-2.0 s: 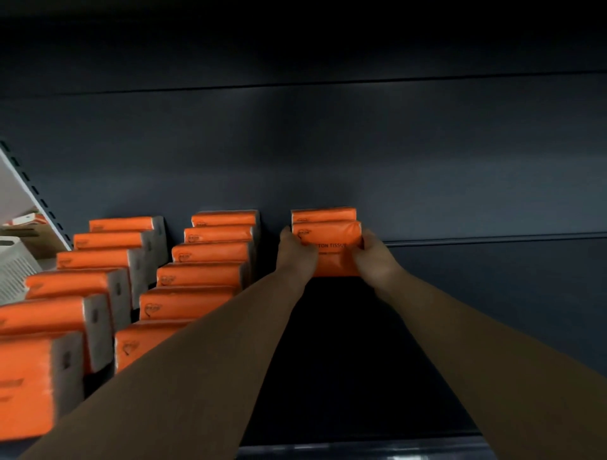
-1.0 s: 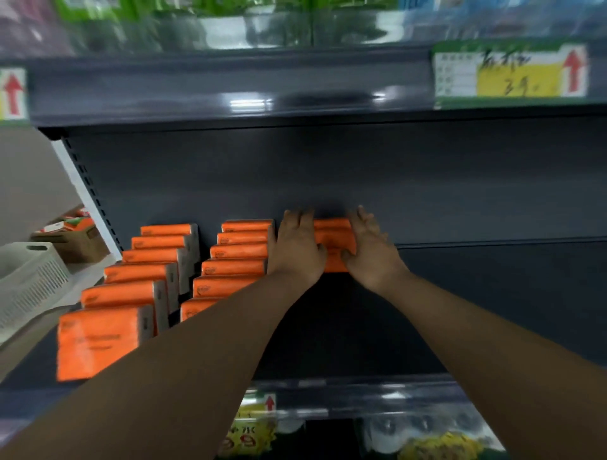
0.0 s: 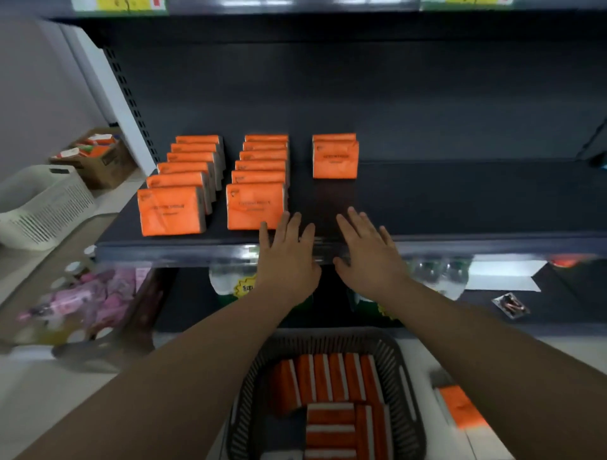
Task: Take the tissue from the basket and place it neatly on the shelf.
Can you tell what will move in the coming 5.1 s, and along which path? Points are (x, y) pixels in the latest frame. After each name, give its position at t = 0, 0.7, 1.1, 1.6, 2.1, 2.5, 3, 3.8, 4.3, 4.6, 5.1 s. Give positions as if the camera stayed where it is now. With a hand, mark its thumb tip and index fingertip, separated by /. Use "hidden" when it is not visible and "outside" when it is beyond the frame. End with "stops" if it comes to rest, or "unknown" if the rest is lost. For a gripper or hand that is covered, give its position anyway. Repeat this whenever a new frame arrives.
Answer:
orange tissue pack: (282, 455) (282, 455) (282, 455) (282, 455) (289, 440) (286, 432) (281, 425) (287, 360) (291, 311) (296, 285) (340, 195)
orange tissue pack: (329, 455) (329, 455) (329, 455) (329, 455) (322, 459) (322, 457) (326, 448) (326, 382) (338, 322) (340, 297) (351, 234)
left hand: (316, 259)/(310, 219) (299, 384)/(295, 343) (282, 445)/(283, 410) outside/(282, 433) (289, 448)/(287, 430) (285, 430)/(281, 421) (285, 420)/(279, 406) (275, 356)/(281, 367) (284, 317)/(299, 315) (305, 269)/(314, 277) (340, 222)/(318, 207)
right hand: (334, 256)/(341, 211) (335, 390)/(337, 341) (332, 442)/(331, 404) outside/(332, 444) outside/(330, 446) outside/(332, 451) (338, 451)/(332, 439) (332, 362)/(326, 348) (348, 289)/(352, 282) (353, 263)/(358, 260) (378, 206)/(372, 211)

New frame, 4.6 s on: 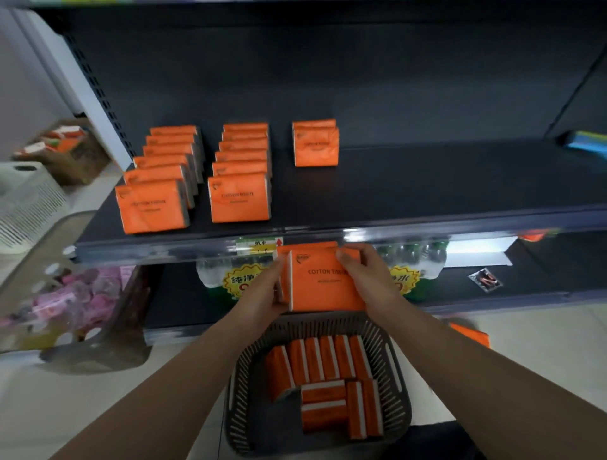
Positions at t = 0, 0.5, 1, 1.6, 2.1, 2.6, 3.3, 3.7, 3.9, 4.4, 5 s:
orange tissue pack: (284, 270) (322, 182) (325, 131) (324, 134) (319, 137) stops
orange tissue pack: (326, 279) (334, 220) (332, 169) (328, 164) (323, 166) stops
left hand: (291, 255)/(301, 262) (323, 208)/(301, 193) (324, 147)/(309, 133) (317, 151)/(311, 139) (315, 149)/(308, 140) (319, 156)/(302, 143) (312, 155)/(287, 129) (315, 148)/(296, 109) (308, 145)/(298, 101) (289, 193)/(284, 141) (280, 288)/(273, 240)
right hand: (337, 247)/(342, 243) (359, 190)/(354, 195) (345, 160)/(341, 153) (338, 156)/(337, 144) (331, 152)/(331, 145) (327, 154)/(322, 150) (331, 147)/(338, 123) (328, 148)/(337, 107) (323, 145)/(332, 100) (314, 206)/(321, 150) (319, 293)/(322, 238)

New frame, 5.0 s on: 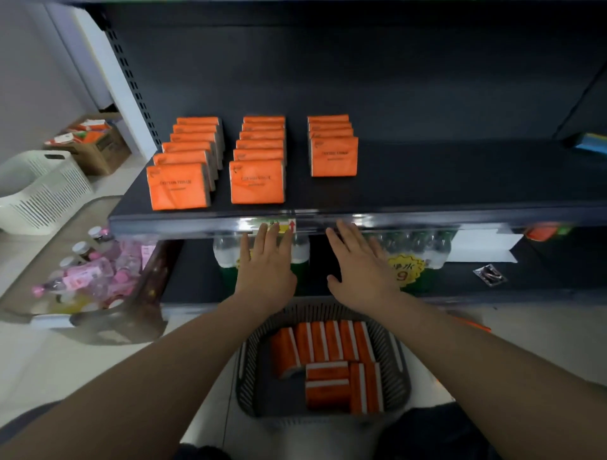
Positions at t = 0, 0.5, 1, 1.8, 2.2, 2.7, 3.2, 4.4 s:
orange tissue pack: (327, 394) (327, 394) (327, 394) (327, 394) (329, 396) (326, 391) (320, 371) (331, 247)
orange tissue pack: (327, 371) (327, 371) (327, 371) (327, 371) (324, 373) (323, 368) (325, 339) (336, 217)
left hand: (292, 269)/(288, 225) (297, 339)/(283, 304) (301, 393)/(299, 360) (317, 400)/(310, 380) (312, 401)/(312, 388) (316, 398)/(312, 377) (305, 370)/(306, 359) (306, 215)/(310, 216)
right hand: (327, 274)/(331, 225) (330, 347)/(328, 301) (340, 386)/(333, 350) (340, 387)/(335, 363) (339, 390)/(334, 367) (337, 372)/(333, 360) (334, 346)/(334, 337) (355, 221)/(353, 220)

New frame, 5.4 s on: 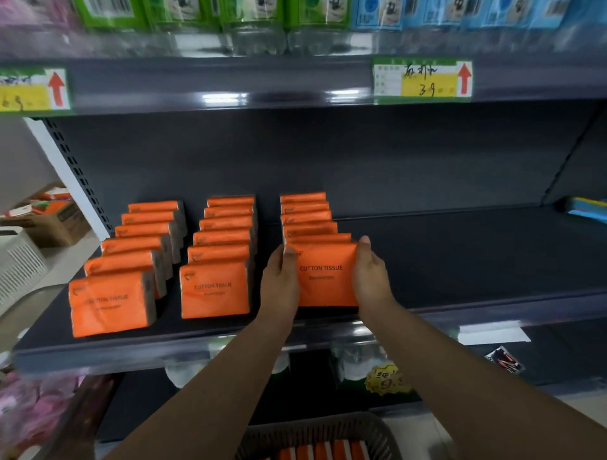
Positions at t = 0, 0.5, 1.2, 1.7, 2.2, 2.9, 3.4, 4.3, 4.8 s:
left hand: (287, 244)/(286, 239) (285, 246)/(296, 240) (285, 251)/(290, 242) (290, 256)/(283, 242) (298, 248)/(291, 219) (305, 314)/(301, 270) (318, 413)/(317, 365) outside outside
right hand: (365, 236)/(340, 256) (348, 241)/(328, 242) (344, 243)/(334, 237) (343, 243)/(340, 236) (340, 235)/(343, 213) (331, 291)/(333, 255) (344, 396)/(341, 349) outside outside

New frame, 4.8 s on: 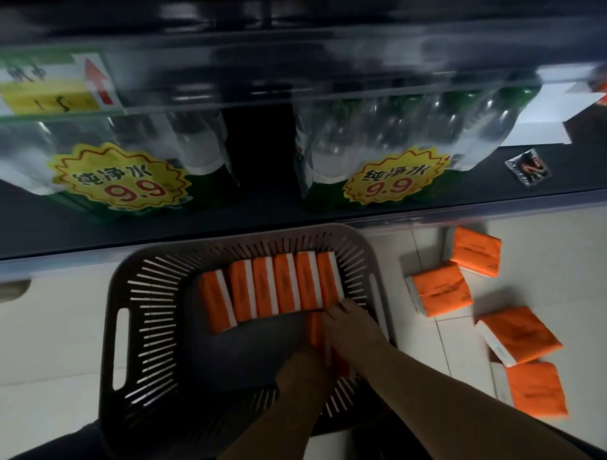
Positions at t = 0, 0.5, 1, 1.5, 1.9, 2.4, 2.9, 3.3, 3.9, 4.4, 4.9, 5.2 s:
orange tissue pack: (319, 335) (308, 334) (283, 337) (257, 311) (243, 238) outside hidden hidden outside outside outside outside
orange tissue pack: (341, 360) (330, 357) (317, 358) (307, 358) (280, 326) hidden hidden hidden hidden outside outside outside
left hand: (337, 359)/(315, 347) (310, 359)/(297, 352) (276, 335)/(267, 315) (236, 305)/(238, 307) (200, 226)/(233, 249) (276, 116)/(177, 84) unknown
right hand: (332, 341)/(326, 314) (332, 328)/(327, 317) (321, 332)/(313, 320) (319, 301)/(309, 299) (303, 233)/(298, 229) outside unknown

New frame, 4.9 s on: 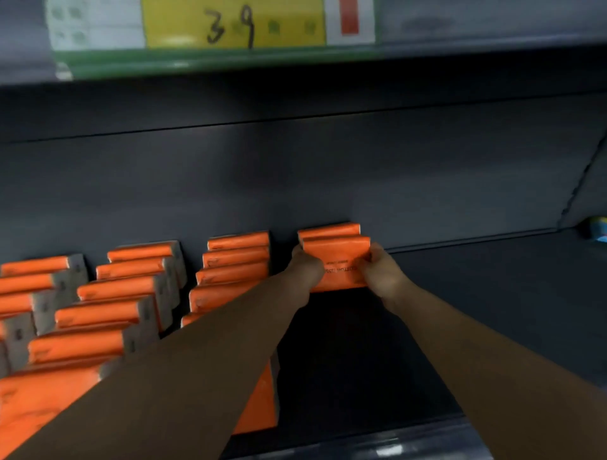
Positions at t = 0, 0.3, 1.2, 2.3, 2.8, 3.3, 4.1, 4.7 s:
left hand: (319, 255)/(311, 248) (313, 250)/(310, 247) (308, 260)/(292, 249) (266, 359)/(266, 284) outside outside outside outside
right hand: (360, 261)/(350, 247) (358, 265)/(348, 245) (358, 261)/(375, 234) (291, 350)/(304, 272) outside outside outside outside

